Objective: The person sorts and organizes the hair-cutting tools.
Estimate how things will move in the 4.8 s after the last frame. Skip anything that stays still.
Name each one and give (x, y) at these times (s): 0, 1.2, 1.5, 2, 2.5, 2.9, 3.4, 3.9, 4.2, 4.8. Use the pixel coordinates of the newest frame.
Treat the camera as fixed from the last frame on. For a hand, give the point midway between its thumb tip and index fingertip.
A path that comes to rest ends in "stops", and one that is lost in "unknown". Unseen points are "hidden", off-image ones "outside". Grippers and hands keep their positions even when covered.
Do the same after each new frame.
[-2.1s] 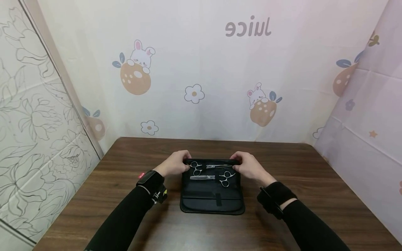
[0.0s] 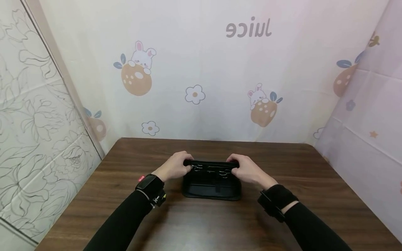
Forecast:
left hand: (199, 166) (209, 180) (209, 180) (209, 182) (209, 184) (209, 182) stops
right hand: (237, 167) (230, 180) (230, 181) (230, 183) (229, 183) (229, 181) (228, 181) (228, 180) (228, 180) (235, 176)

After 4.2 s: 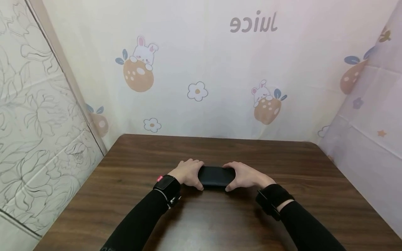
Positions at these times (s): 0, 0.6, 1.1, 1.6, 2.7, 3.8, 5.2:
right hand: (230, 178) (237, 175) (248, 173) (247, 172) (248, 175) (249, 175) (250, 183)

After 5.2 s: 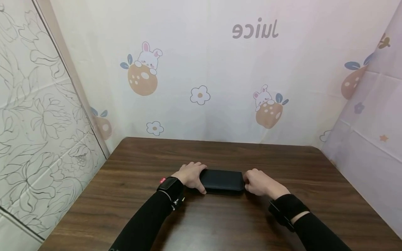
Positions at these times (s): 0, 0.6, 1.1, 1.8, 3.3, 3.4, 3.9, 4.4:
right hand: (252, 187) (253, 189) (253, 191) (253, 193) (253, 194) stops

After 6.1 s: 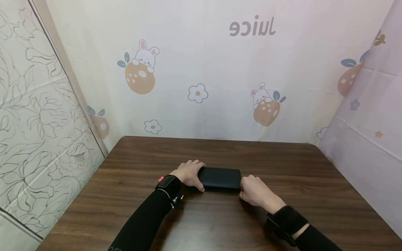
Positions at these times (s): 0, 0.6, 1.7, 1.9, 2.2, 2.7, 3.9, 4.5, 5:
right hand: (250, 196) (250, 196) (246, 196) (246, 196) (246, 196) (243, 197) (241, 198) stops

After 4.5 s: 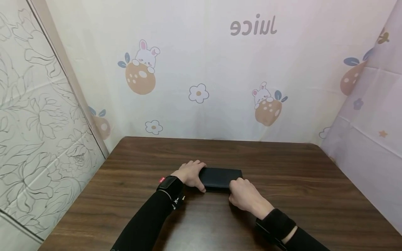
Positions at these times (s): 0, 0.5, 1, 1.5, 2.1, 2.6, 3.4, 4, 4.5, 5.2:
right hand: (240, 199) (240, 198) (239, 198) (239, 199) (237, 199) (231, 198) (230, 198) (227, 198) stops

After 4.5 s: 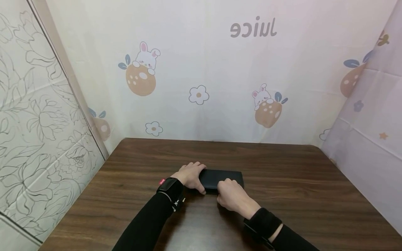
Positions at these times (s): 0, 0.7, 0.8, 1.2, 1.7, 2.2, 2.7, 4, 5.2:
left hand: (213, 181) (213, 181) (213, 181) (213, 181) (215, 192) (221, 201) (225, 200) (223, 202) (220, 199)
right hand: (227, 200) (228, 203) (229, 203) (230, 205) (229, 204) (229, 203) (228, 204) (231, 187) (230, 182)

